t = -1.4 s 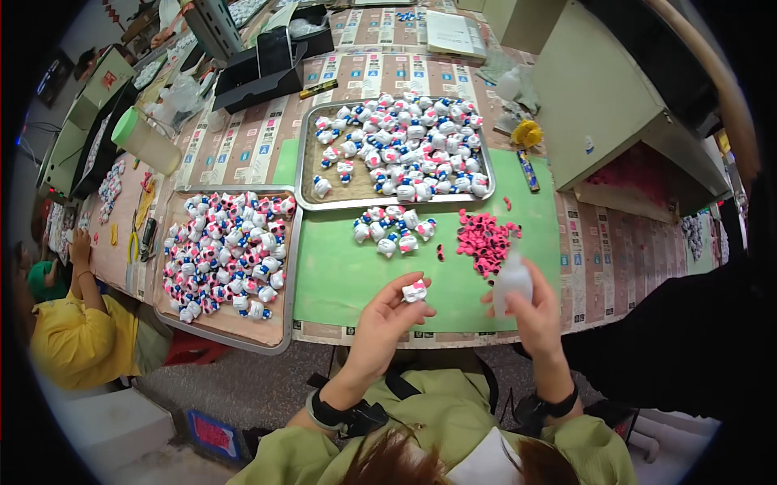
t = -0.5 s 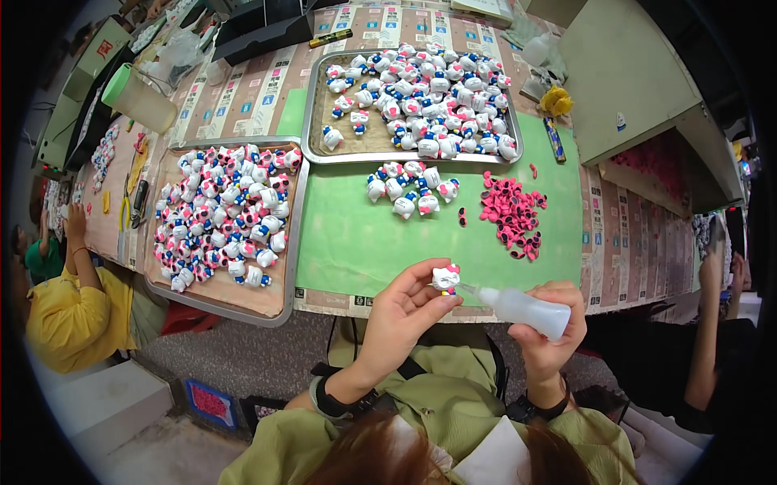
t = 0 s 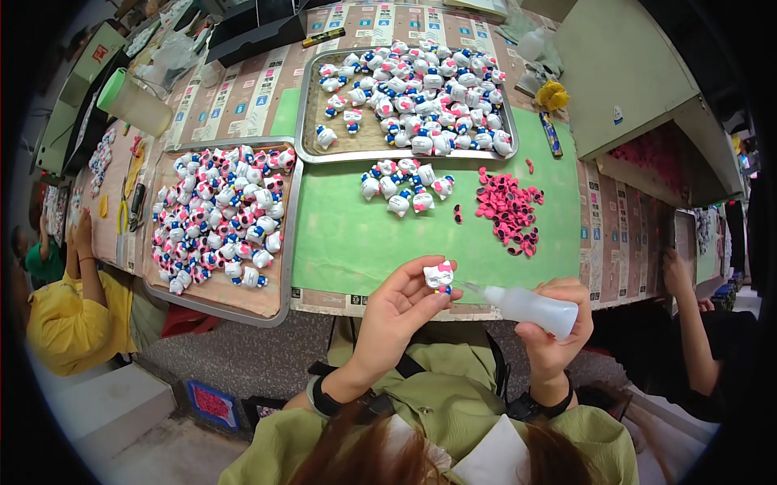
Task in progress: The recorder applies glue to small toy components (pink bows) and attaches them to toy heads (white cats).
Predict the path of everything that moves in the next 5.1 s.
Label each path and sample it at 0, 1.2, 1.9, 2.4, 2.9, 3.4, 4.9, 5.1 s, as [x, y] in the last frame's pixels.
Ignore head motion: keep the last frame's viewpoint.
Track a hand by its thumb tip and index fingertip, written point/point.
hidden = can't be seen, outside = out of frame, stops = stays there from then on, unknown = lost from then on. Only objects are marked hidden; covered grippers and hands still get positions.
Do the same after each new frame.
translucent glue bottle: [537, 309] [576, 205] [568, 197] stops
white toy cat figurine: [439, 276] [420, 266] [424, 273] [449, 284] [448, 288] [456, 306] hidden hidden
tiny pink toy sunglasses: [458, 213] [458, 213] [445, 235] [467, 264] [453, 291] hidden hidden hidden
left hand: [442, 297]/[440, 259] [423, 285]/[420, 251] [428, 291]/[428, 258] [450, 302]/[453, 268] [449, 304]/[452, 271] [453, 320]/[455, 295] [257, 211]/[243, 194] [349, 205]/[348, 179]
right hand: [508, 331]/[544, 293] [572, 213]/[591, 204] [457, 243]/[457, 233] [481, 278]/[477, 263] [473, 301]/[468, 282] [464, 313]/[465, 298] [555, 256]/[586, 231] [572, 213]/[600, 191]

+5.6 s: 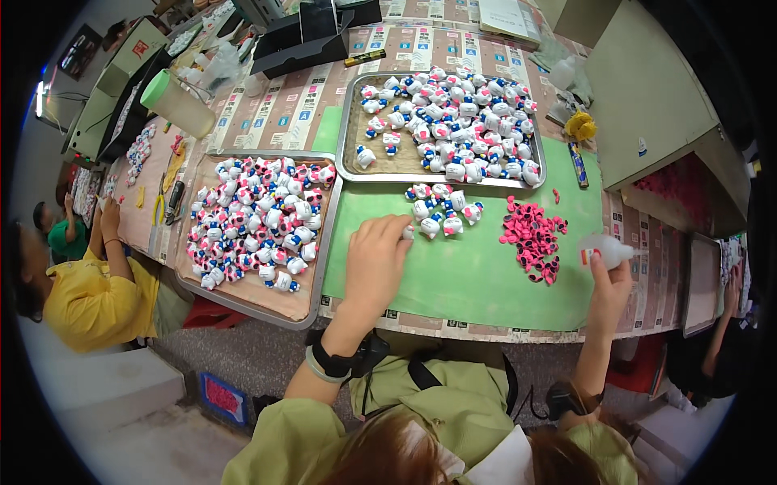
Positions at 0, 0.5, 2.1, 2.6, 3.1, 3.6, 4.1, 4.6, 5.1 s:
translucent glue bottle: [603, 252] [528, 306] [546, 328] [548, 331] [603, 250] [597, 236] stops
white toy cat figurine: [408, 232] [451, 281] [457, 289] [459, 289] [431, 276] [451, 280] [464, 289] [489, 311] [482, 304]
tiny pink toy sunglasses: hidden hidden hidden hidden hidden hidden [550, 266] [496, 289] [481, 307]
left hand: [405, 237]/[407, 217] [447, 291]/[456, 260] [455, 305]/[460, 271] [455, 307]/[459, 272] [432, 292]/[428, 258] [448, 294]/[448, 267] [461, 306]/[462, 277] [483, 325]/[493, 300] [479, 317]/[486, 289]
right hand: [597, 255]/[603, 238] [515, 323]/[536, 291] [517, 348]/[556, 314] [516, 350]/[558, 316] [597, 254]/[612, 246] [556, 281]/[566, 272] [556, 278]/[558, 271] [509, 302]/[511, 292] [500, 327]/[495, 308]

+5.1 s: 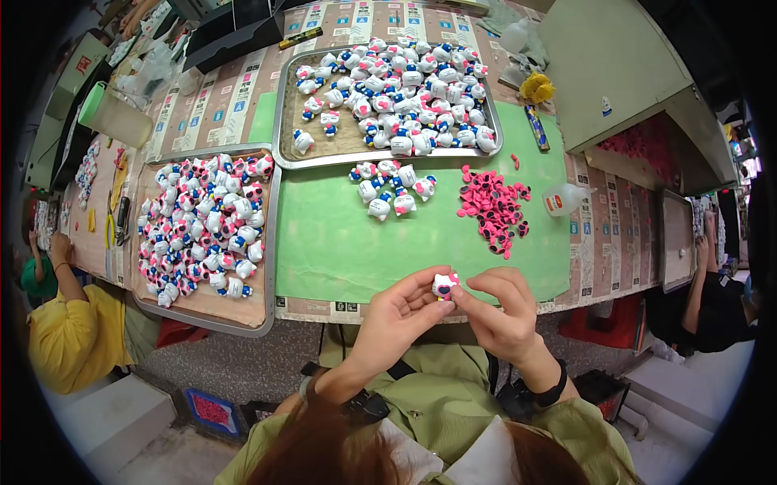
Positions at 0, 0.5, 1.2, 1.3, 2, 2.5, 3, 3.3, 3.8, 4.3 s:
white toy cat figurine: [446, 287] [453, 307] [448, 294] [449, 295] [445, 300] [449, 290] [461, 280] [459, 287] [446, 296] [380, 307]
left hand: [445, 301]/[448, 269] [448, 320]/[452, 295] [438, 309]/[448, 278] [438, 306]/[449, 277] [434, 301]/[450, 280] [433, 286]/[444, 271] [287, 231]/[265, 194] [235, 233]/[216, 207] [172, 208]/[154, 189] [186, 263]/[170, 230]
right hand: [469, 307]/[461, 289] [460, 316]/[464, 298] [451, 321]/[461, 284] [450, 319]/[461, 283] [448, 312]/[454, 289] [443, 304]/[458, 271] [451, 290]/[457, 263] [450, 294]/[452, 269] [439, 308]/[438, 282] [377, 326]/[369, 299]

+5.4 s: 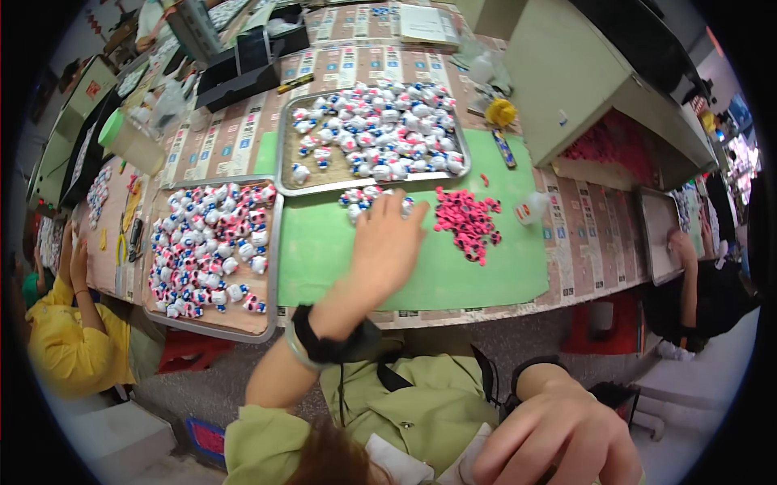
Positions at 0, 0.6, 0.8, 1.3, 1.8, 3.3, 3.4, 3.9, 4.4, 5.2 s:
translucent glue bottle: [532, 210] [532, 210] [534, 205] [472, 284] [478, 290] [474, 286] [474, 288] [481, 283] [510, 174] [504, 175]
white toy cat figurine: hidden hidden hidden [393, 284] [400, 283] [399, 285] [399, 286] [396, 285] [377, 280] [415, 281]
left hand: [416, 238]/[421, 210] [384, 240]/[381, 219] [388, 237]/[385, 218] [395, 289]/[394, 266] [403, 300]/[398, 268] [401, 303]/[398, 271] [401, 304]/[398, 272] [397, 302]/[392, 271] [384, 296]/[378, 267] [416, 295]/[414, 271]
right hand: outside [534, 208]/[553, 182] [526, 210]/[537, 187] [466, 298]/[467, 267] [464, 316]/[493, 276] [469, 315]/[497, 279] [467, 317]/[496, 280] [481, 305]/[503, 276] [517, 187]/[532, 175] [452, 271]/[452, 254]

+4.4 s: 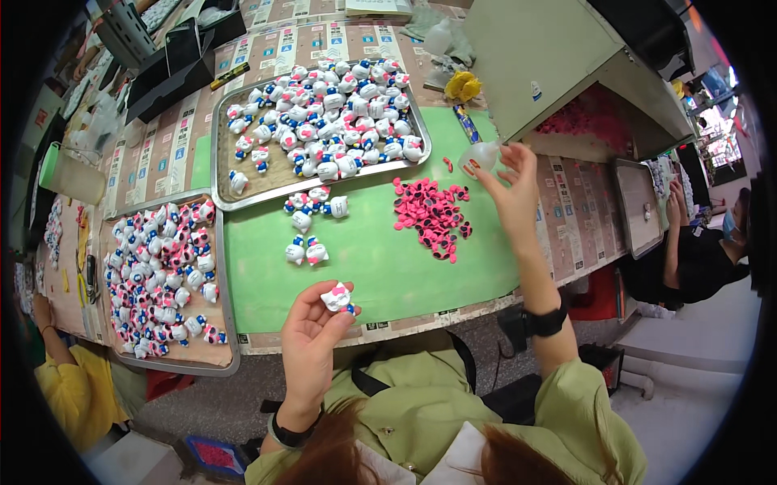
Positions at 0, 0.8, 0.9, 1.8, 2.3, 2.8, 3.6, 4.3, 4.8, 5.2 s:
white toy cat figurine: [338, 298] [380, 292] [374, 291] [393, 308] [382, 300] [379, 304] [382, 309] [377, 302] stops
tiny pink toy sunglasses: hidden [418, 269] [409, 270] [390, 281] [393, 293] [384, 307] hidden hidden hidden hidden
left hand: [347, 316]/[336, 283] [383, 310]/[378, 280] [379, 309]/[375, 278] [394, 324]/[394, 288] [385, 316]/[384, 284] [384, 317]/[382, 285] [377, 321]/[377, 295] [367, 313]/[374, 284] [365, 306]/[377, 285] [365, 302]/[378, 284]
right hand: [487, 171]/[504, 156] [420, 278]/[419, 259] [413, 278]/[409, 260] [403, 291]/[390, 270] [413, 300]/[404, 286] [412, 310]/[389, 304] [397, 318]/[389, 295] [388, 320]/[381, 288] [382, 317]/[376, 291] [384, 314]/[376, 287]

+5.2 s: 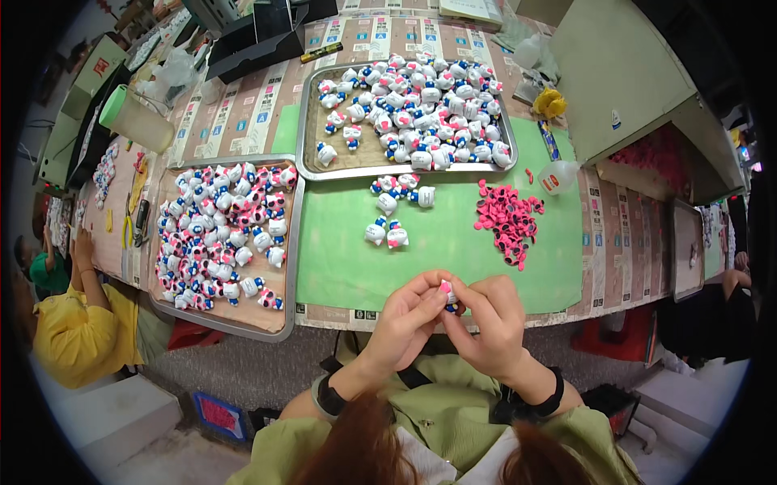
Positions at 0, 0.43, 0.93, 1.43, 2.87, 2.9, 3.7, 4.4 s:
translucent glue bottle: [559, 177] [559, 177] [559, 177] [559, 177] [525, 321] [525, 321] [527, 315] [537, 307]
white toy cat figurine: [449, 295] [456, 290] [351, 261] hidden hidden hidden hidden hidden
white toy cat figurine: [375, 232] [375, 232] [375, 232] [382, 225] [436, 285] stops
left hand: [441, 293]/[454, 277] [438, 292]/[450, 274] [357, 273]/[348, 254] [382, 255]/[387, 230] [441, 304]/[437, 269] stops
right hand: [453, 308]/[456, 279] [457, 313]/[464, 276] [483, 302]/[495, 262] [571, 203]/[601, 175] [501, 344]/[539, 304] [499, 347]/[537, 305] [504, 340]/[540, 300] [520, 322]/[547, 296]

